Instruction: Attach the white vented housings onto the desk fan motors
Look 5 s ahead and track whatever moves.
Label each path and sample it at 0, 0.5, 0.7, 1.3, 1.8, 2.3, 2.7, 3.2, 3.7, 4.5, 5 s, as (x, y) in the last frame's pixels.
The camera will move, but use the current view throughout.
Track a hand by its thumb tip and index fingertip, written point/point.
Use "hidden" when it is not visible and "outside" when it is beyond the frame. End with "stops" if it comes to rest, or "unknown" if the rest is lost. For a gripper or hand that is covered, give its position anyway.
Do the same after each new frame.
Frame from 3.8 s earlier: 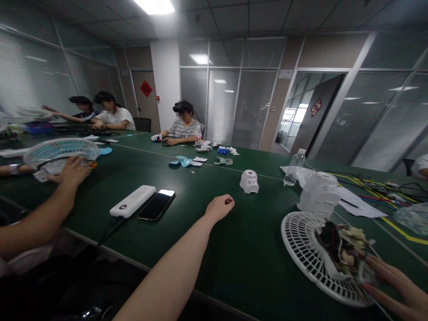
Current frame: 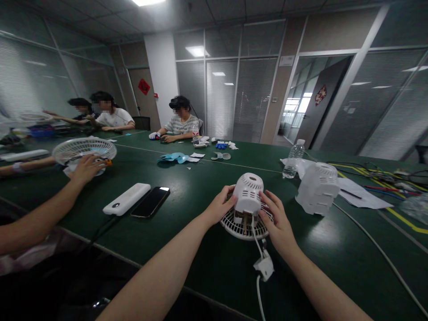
left hand: (237, 196)/(238, 188) (242, 209)/(240, 184) (242, 214)/(240, 186) (240, 220)/(240, 186) (239, 221)/(239, 186) (240, 222)/(240, 183) (240, 222)/(239, 184) (242, 223)/(240, 184) (242, 223)/(240, 184) (241, 221)/(238, 183) (238, 218)/(239, 185)
right hand: (261, 210)/(261, 192) (259, 211)/(264, 191) (259, 213)/(264, 192) (259, 217)/(264, 194) (258, 218)/(265, 193) (256, 218)/(265, 192) (257, 219)/(266, 192) (258, 219)/(264, 192) (254, 222)/(264, 191) (257, 219)/(264, 191) (259, 219)/(264, 191)

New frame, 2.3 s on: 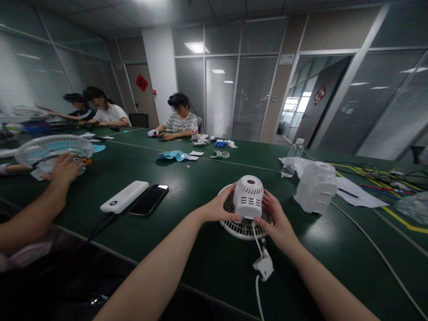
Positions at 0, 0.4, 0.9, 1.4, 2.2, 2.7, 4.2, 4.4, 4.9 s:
left hand: (240, 221)/(239, 181) (239, 221)/(239, 182) (241, 221)/(240, 182) (241, 221)/(240, 183) (241, 220)/(238, 181) (237, 216)/(239, 184) (235, 212)/(236, 180) (235, 213)/(237, 182) (241, 219)/(238, 184)

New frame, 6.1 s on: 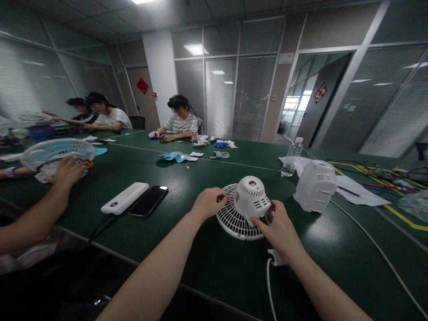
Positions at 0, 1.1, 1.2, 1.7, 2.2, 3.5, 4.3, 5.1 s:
desk fan motor with white grille: (242, 215) (240, 225) (240, 225) (240, 225) (243, 214) (345, 256) (365, 264) (360, 258)
white vented motor housing: (252, 199) (249, 202) (249, 202) (250, 202) (253, 197) (367, 240) (390, 246) (384, 237)
left hand: (227, 197)/(226, 201) (237, 216)/(239, 190) (236, 216)/(239, 191) (236, 214)/(238, 191) (229, 198)/(231, 190) (217, 190)/(219, 188) stops
right hand: (254, 217)/(266, 200) (257, 223)/(262, 193) (257, 221)/(262, 193) (258, 224)/(260, 198) (253, 218)/(268, 193) (363, 267)/(400, 254) (391, 265)/outside (390, 260)/(427, 240)

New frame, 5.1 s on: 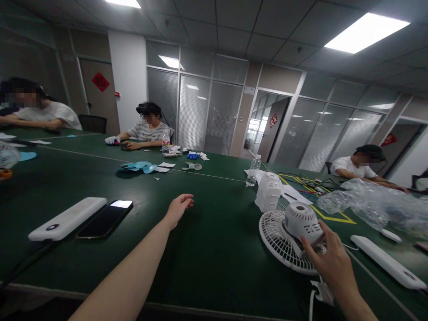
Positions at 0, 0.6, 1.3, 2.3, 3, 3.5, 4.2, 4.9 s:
desk fan motor with white grille: (291, 241) (291, 241) (291, 241) (291, 241) (291, 241) (265, 235) (216, 224) (213, 218)
white vented motor housing: (303, 223) (303, 179) (273, 177) (220, 166) stops
stack of white vented housings: (269, 192) (269, 192) (269, 192) (216, 185) stops
left hand: (191, 198)/(193, 197) (191, 199)/(193, 197) (191, 199)/(194, 197) (192, 200)/(195, 197) (192, 200)/(195, 198) (194, 201)/(197, 199) (203, 209)/(205, 200) (201, 203)/(200, 198)
right hand: (304, 236)/(320, 220) (298, 191)/(321, 182) (266, 185)/(281, 180) (213, 175)/(228, 168) (309, 226)/(312, 217) (277, 249)/(278, 230) (227, 237)/(226, 213) (230, 230)/(225, 210)

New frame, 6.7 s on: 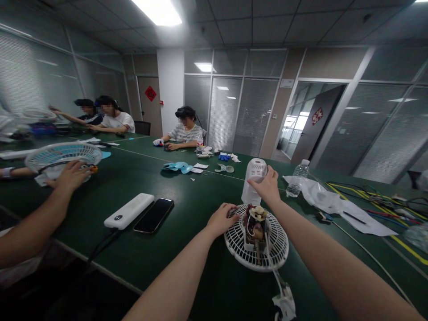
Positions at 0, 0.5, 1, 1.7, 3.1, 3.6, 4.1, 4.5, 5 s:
desk fan motor with white grille: (256, 235) (256, 236) (257, 236) (266, 246) (265, 249) (267, 250) (267, 252) (267, 252) (263, 241)
white vented motor housing: (257, 171) (256, 168) (289, 187) (259, 209) (258, 218) (257, 220) (256, 225) (258, 222) (257, 215)
left hand: (239, 215)/(238, 208) (240, 215)/(238, 208) (240, 215)/(240, 208) (251, 222)/(249, 200) (253, 247)/(249, 205) (253, 248)/(250, 204) (252, 250)/(251, 206) (254, 252)/(252, 207) (255, 241)/(249, 205)
right hand: (250, 179)/(268, 165) (251, 178)/(265, 169) (290, 194)/(296, 195) (270, 232)/(279, 213) (273, 243)/(278, 211) (275, 246)/(276, 214) (276, 247)/(276, 219) (275, 246)/(276, 214) (272, 240)/(275, 211)

